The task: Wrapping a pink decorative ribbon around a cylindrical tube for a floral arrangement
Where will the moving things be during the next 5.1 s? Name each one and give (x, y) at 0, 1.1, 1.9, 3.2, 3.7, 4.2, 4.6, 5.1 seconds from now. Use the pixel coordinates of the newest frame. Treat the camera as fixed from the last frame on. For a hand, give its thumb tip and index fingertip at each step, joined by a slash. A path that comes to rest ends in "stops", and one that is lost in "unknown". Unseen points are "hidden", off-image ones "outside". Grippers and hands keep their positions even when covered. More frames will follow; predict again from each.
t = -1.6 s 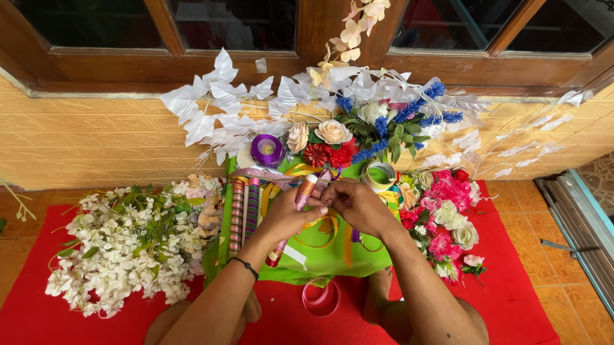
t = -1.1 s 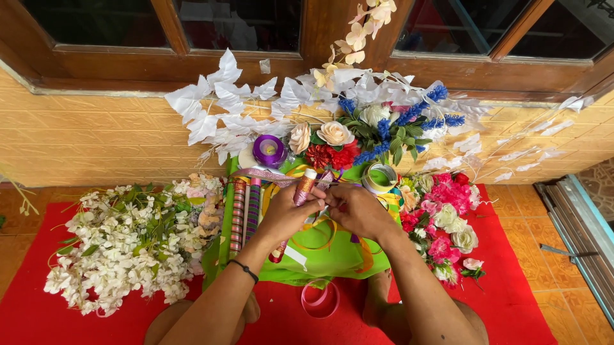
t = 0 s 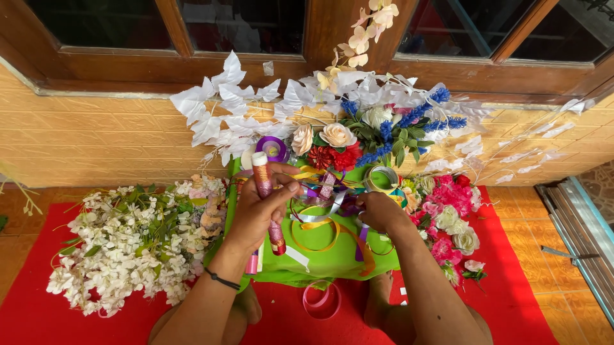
pink glitter-wrapped tube: (269, 203) (232, 196) (193, 194) (269, 196) (306, 212) (307, 211) (301, 206) (273, 209)
thin dark red ribbon: (302, 211) (278, 188) (271, 182) (323, 217) (328, 220) (328, 222) (316, 229) (293, 223)
left hand: (296, 187)/(296, 172) (248, 174)/(248, 152) (194, 170)/(193, 150) (293, 198)/(294, 195) (327, 215)/(324, 206) (326, 215)/(324, 213) (320, 212)/(317, 208) (299, 200)/(299, 198)
right hand: (362, 216)/(357, 207) (343, 217)/(331, 205) (360, 225)/(356, 219) (345, 209)/(343, 211) (337, 211)/(333, 214) (338, 211)/(336, 215) (354, 196)/(352, 201) (369, 196)/(367, 199)

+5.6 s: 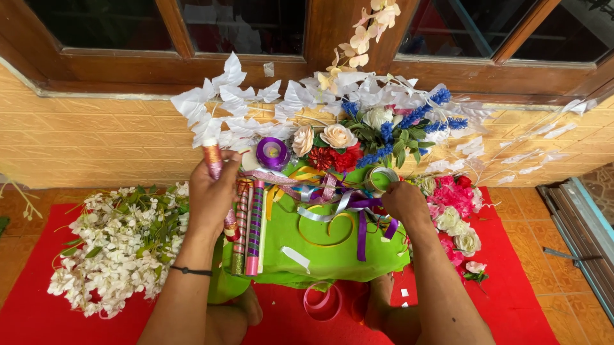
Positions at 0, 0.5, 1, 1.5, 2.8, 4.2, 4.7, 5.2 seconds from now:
pink glitter-wrapped tube: (222, 189) (254, 197) (293, 230) (287, 225) (297, 238) (299, 165) (279, 170) (292, 155)
thin dark red ribbon: (248, 155) (281, 207) (324, 238) (326, 192) (329, 214) (324, 223) (322, 228) (310, 243)
tangle of silver, purple and yellow ribbons: (343, 203) (329, 183) stops
left hand: (235, 159)/(237, 158) (276, 174)/(276, 173) (323, 204)/(327, 203) (290, 174)/(310, 179) (310, 189)/(320, 194) (295, 202)/(296, 183) (314, 194)/(309, 177) (308, 192)/(313, 182)
right hand: (386, 199)/(384, 199) (354, 187)/(353, 177) (330, 201)/(325, 196) (360, 184)/(353, 179) (339, 190)/(334, 187) (348, 180)/(342, 179) (330, 184)/(325, 184) (325, 206)/(317, 199)

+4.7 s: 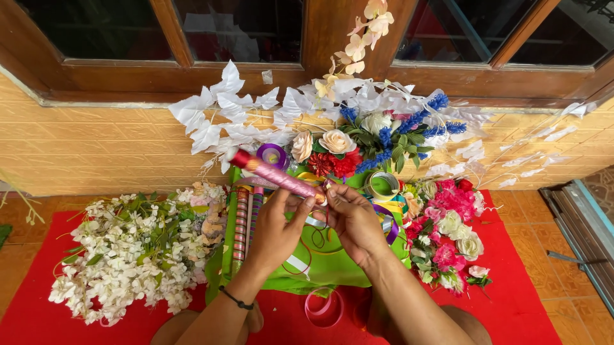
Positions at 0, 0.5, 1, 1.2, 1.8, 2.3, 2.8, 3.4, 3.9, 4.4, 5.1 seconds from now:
pink glitter-wrapped tube: (277, 176) (289, 162) (294, 162) (295, 162) (296, 161) (299, 162) (300, 164) (300, 163) (290, 159) (283, 162) (280, 162)
thin dark red ribbon: (320, 235) (309, 250) stops
left hand: (312, 201)/(307, 184) (305, 199)/(311, 189) (311, 202)/(311, 182) (313, 201)/(310, 181) (316, 215)/(309, 181) (315, 217)/(307, 174) (316, 219)/(306, 177) (315, 218)/(305, 176) (310, 209)/(302, 176) (308, 204)/(294, 179) (309, 201)/(296, 180)
right hand: (329, 190)/(323, 190) (323, 213)/(315, 206) (321, 216)/(318, 209) (319, 216)/(318, 210) (320, 214)/(319, 209) (321, 216)/(319, 209) (321, 216)/(320, 209) (319, 217)/(319, 209) (315, 217)/(317, 212) (319, 216)/(320, 213) (319, 210)/(320, 211)

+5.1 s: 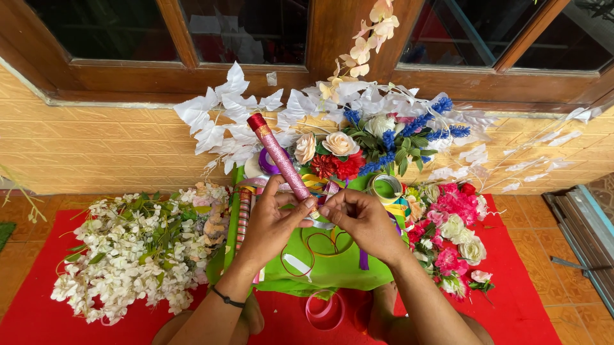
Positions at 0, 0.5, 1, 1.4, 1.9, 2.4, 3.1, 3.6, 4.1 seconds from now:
pink glitter-wrapped tube: (284, 163) (286, 163) (291, 165) (298, 166) (296, 167) (298, 167) (285, 169) (280, 169) (275, 173)
left hand: (312, 203)/(299, 181) (318, 216)/(301, 175) (320, 221)/(305, 173) (320, 229)/(310, 176) (324, 227)/(313, 175) (325, 229)/(316, 173) (319, 220)/(302, 162) (317, 217)/(289, 157) (314, 210)/(294, 170)

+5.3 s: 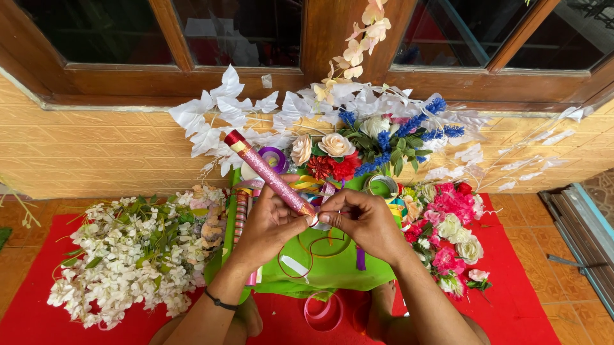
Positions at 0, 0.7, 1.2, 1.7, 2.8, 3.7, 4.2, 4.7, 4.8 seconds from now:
pink glitter-wrapped tube: (272, 178) (269, 182) (269, 177) (271, 177) (266, 183) (265, 188) (266, 189) (242, 185) (244, 185)
left hand: (308, 224)/(296, 179) (309, 222)/(297, 176) (309, 215)/(295, 180) (309, 214)/(296, 183) (309, 213)/(295, 174) (312, 216)/(293, 177) (309, 218)/(288, 176) (290, 192)/(269, 175) (292, 193)/(270, 176)
right hand: (320, 217)/(320, 211) (319, 213)/(320, 206) (320, 213)/(321, 207) (321, 214)/(321, 210) (323, 209)/(323, 201) (321, 211)/(321, 206) (325, 210)/(322, 207) (304, 230)/(302, 227) (299, 231)/(295, 225)

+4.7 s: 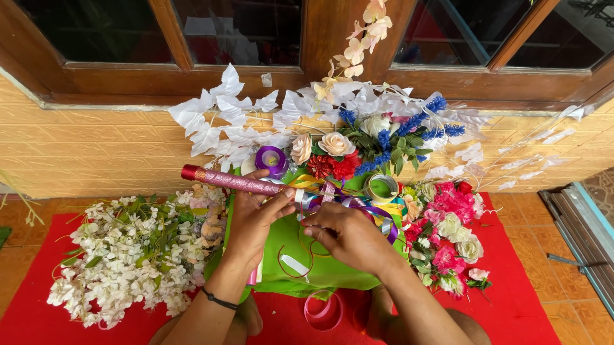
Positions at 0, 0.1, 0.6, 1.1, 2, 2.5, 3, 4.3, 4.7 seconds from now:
pink glitter-wrapped tube: (242, 184) (244, 184) (247, 184) (257, 184) (260, 191) (263, 196) (264, 195) (269, 188) (266, 188)
left hand: (290, 192)/(268, 174) (292, 192)/(269, 175) (299, 196)/(274, 174) (308, 208)/(286, 182) (313, 227)/(298, 186) (312, 236)/(300, 189) (314, 233)/(300, 179) (316, 228)/(299, 175) (317, 229)/(296, 176)
right hand: (304, 230)/(302, 227) (299, 230)/(295, 225) (305, 227)/(300, 223) (321, 206)/(320, 203) (323, 217)/(320, 214) (327, 225)/(324, 226) stops

